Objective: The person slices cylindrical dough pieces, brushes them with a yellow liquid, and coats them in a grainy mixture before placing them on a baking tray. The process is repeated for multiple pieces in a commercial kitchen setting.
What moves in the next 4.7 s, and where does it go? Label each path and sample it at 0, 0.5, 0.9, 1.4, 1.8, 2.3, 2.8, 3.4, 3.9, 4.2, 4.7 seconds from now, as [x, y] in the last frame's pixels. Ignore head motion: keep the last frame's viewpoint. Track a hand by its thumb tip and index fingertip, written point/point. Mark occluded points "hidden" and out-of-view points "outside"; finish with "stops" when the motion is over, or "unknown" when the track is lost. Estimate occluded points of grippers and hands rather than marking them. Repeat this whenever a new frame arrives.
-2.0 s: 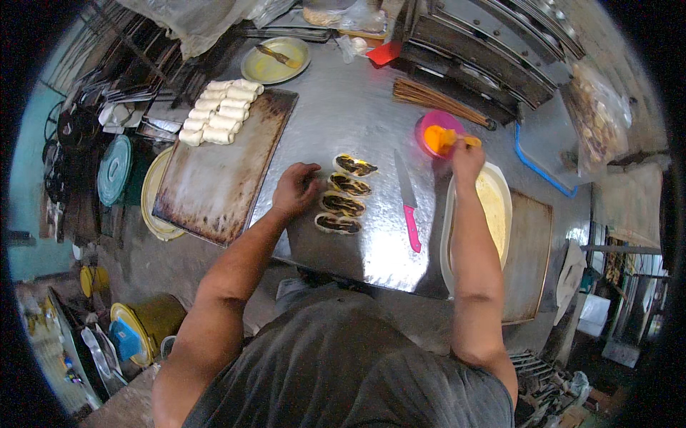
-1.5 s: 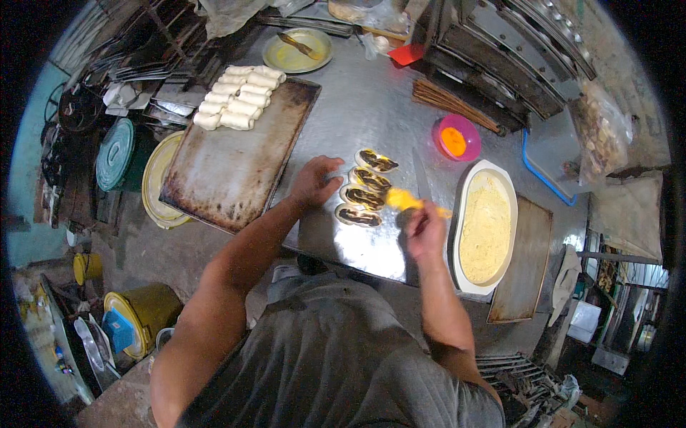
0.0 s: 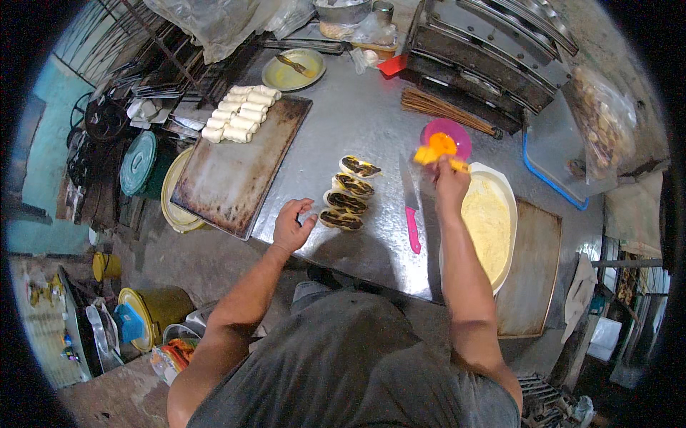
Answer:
orange pastry brush: [437, 158] [451, 153] stops
split dough piece with dark filling: [360, 167] [360, 167] [360, 166] [482, 213] [498, 219] [487, 220] [495, 225] [511, 217] [524, 220] stops
split dough piece with dark filling: [353, 185] [353, 185] [353, 185] [353, 185] [353, 185] [353, 185] [353, 185] [353, 185] [353, 185] [353, 185] [429, 210]
left hand: [314, 219]/[310, 203] [324, 173]/[325, 161] [344, 169]/[351, 161] [474, 204]/[457, 204] [479, 210]/[483, 202] [466, 218]/[466, 216] [484, 209]/[483, 209] [513, 196]/[506, 193] [425, 173]/[423, 163] [323, 179]/[327, 168] [411, 198]/[416, 192]
right hand: [441, 159]/[436, 159] [395, 179]/[399, 168] [374, 179]/[376, 170] [498, 222]/[490, 232] [492, 227]/[495, 217] [488, 234]/[485, 228] [505, 225]/[501, 225] [508, 230]/[510, 230] [495, 223]/[497, 216] [386, 201]/[386, 188] [443, 221]/[445, 213]

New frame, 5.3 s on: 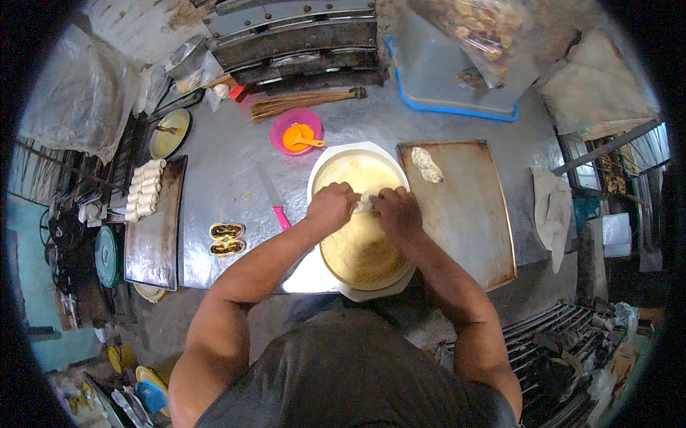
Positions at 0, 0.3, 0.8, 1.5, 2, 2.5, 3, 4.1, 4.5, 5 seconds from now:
split dough piece with dark filling: [364, 202] [363, 208] [440, 169] [454, 165] stops
split dough piece with dark filling: [226, 230] [226, 230] [226, 230] [226, 230] [230, 230] [331, 221] [370, 216] [477, 162] stops
left hand: [353, 206]/[357, 199] [349, 222]/[352, 209] [429, 161]/[427, 159] [408, 148]/[405, 147] [221, 236]/[222, 222] [305, 214]/[307, 202] [358, 216]/[357, 212] [466, 154]/[464, 148] [454, 157]/[462, 148] [430, 165]/[443, 154]
right hand: [381, 209]/[376, 201] [377, 218]/[371, 210] [447, 171]/[443, 170] [454, 173]/[453, 169] [257, 234]/[253, 223] [354, 220]/[354, 206] [389, 223]/[387, 217] [483, 168]/[485, 170] [478, 175]/[484, 167] [450, 184]/[455, 172]

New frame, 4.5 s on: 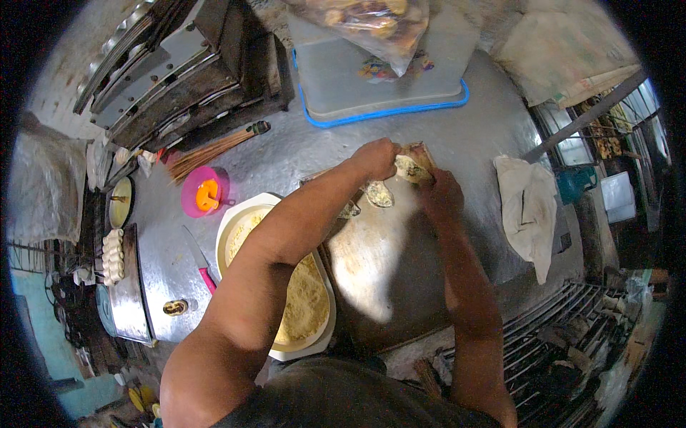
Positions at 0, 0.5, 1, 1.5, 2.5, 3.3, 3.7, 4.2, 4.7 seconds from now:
split dough piece with dark filling: [349, 209] [349, 209] [342, 200] stops
left hand: [389, 169]/[400, 155] [357, 187]/[374, 170] [332, 190]/[345, 169] [259, 229]/[257, 203] [163, 308]/[162, 303] [226, 313]/[228, 308] [226, 314]/[229, 310] [206, 321]/[205, 312] [180, 307]/[171, 285]
right hand: [421, 186]/[430, 173] [386, 205]/[392, 188] [364, 221]/[373, 199] [374, 214]/[381, 191] [286, 255]/[297, 249] [434, 156]/[436, 157] [431, 159]/[437, 152] [285, 259]/[275, 248] [267, 282]/[262, 262]

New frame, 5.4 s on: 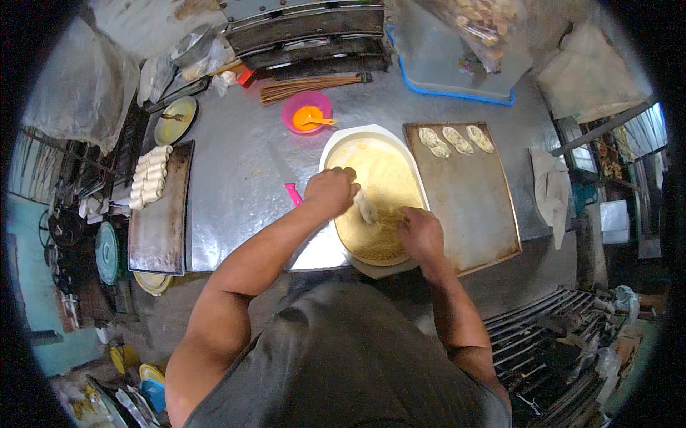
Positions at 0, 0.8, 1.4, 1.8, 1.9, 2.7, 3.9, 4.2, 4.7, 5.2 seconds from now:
split dough piece with dark filling: [366, 207] [371, 200] [410, 186] [434, 182] [434, 182] [441, 178] stops
left hand: [356, 188]/[349, 181] [351, 208]/[353, 205] [394, 188]/[402, 172] [423, 166]/[421, 163] [421, 165]/[419, 162] [346, 174]/[345, 166] [274, 250]/[274, 244] [271, 247]/[272, 241] [158, 217]/[160, 218] [147, 200]/[146, 204]
right hand: [399, 224]/[403, 209] [385, 218]/[381, 209] [427, 193]/[421, 193] [450, 188]/[447, 194] [449, 192]/[448, 196] [410, 223]/[412, 212] [442, 170]/[443, 168] [380, 210]/[387, 202] [386, 189]/[384, 176] [383, 200]/[389, 181]

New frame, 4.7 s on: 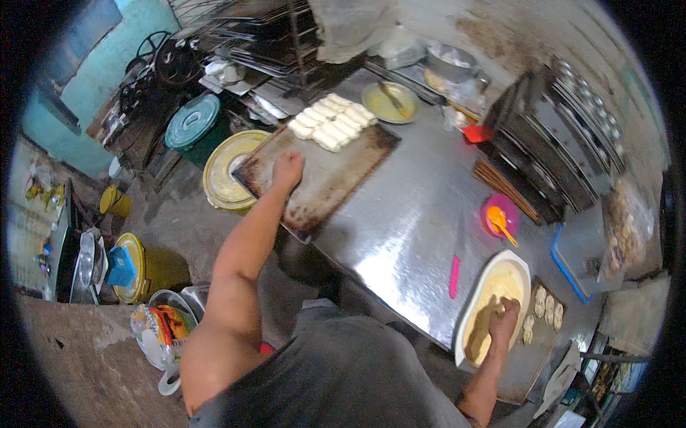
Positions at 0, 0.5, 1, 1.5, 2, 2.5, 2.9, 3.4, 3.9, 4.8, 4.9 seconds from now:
knife with pink handle: [457, 255] [457, 255] [457, 255] [457, 255] [454, 260] [418, 293] [412, 275] [408, 270] [422, 296] [447, 223] [457, 229]
rolled dough piece: [300, 129] [290, 128] [416, 244] [412, 249] [406, 253] [406, 247] [405, 247] [404, 247] [408, 247] [426, 224] [427, 224]
left hand: [301, 157]/[299, 157] [299, 129]/[290, 129] [409, 233]/[409, 225] [403, 232]/[404, 225] [404, 256]/[407, 250] [407, 238]/[403, 235] [406, 237]/[404, 236] [405, 239]/[404, 237] [401, 240]/[401, 226] [410, 219]/[406, 211] [411, 217]/[405, 207]
right hand: [497, 311]/[503, 301] [490, 316]/[502, 307] [400, 263]/[427, 236] [402, 267]/[412, 246] [449, 270]/[453, 265] [416, 308]/[424, 294] [412, 301]/[419, 274] [408, 289]/[412, 268] [425, 319]/[430, 288] [439, 230]/[445, 229] [446, 234]/[453, 234]

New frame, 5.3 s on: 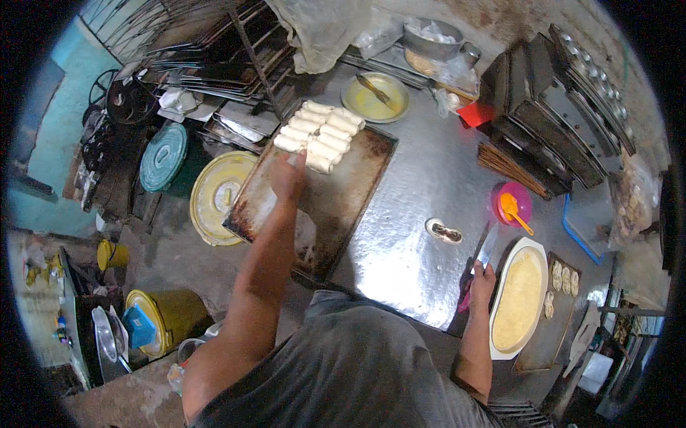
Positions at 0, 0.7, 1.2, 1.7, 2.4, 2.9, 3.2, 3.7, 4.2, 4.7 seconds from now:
knife with pink handle: [482, 260] [448, 293] [433, 291] [423, 281] [448, 290] [457, 262] [458, 264] [465, 255] [468, 284] [461, 293]
rolled dough piece: [317, 163] [418, 264] [408, 261] [414, 265] [413, 257] [439, 261] [435, 261] [438, 248] stops
rolled dough piece: [324, 152] [324, 152] [324, 152] [324, 152] [324, 152] [324, 152] [324, 152] [324, 152] [327, 152] [387, 229]
left hand: [302, 151]/[292, 156] [417, 261]/[414, 257] [410, 245]/[404, 243] [413, 251]/[410, 249] [411, 263]/[406, 243] [436, 263]/[432, 256] [418, 254]/[413, 249] [420, 240]/[416, 238] [323, 140]/[305, 138] [380, 223]/[372, 213]
right hand: [477, 262]/[475, 264] [448, 301]/[449, 290] [440, 312]/[437, 281] [433, 306]/[426, 279] [435, 292]/[454, 265] [442, 259]/[452, 249] [447, 263]/[456, 255] [458, 256]/[473, 249] [460, 286]/[471, 276] [455, 300]/[462, 286]

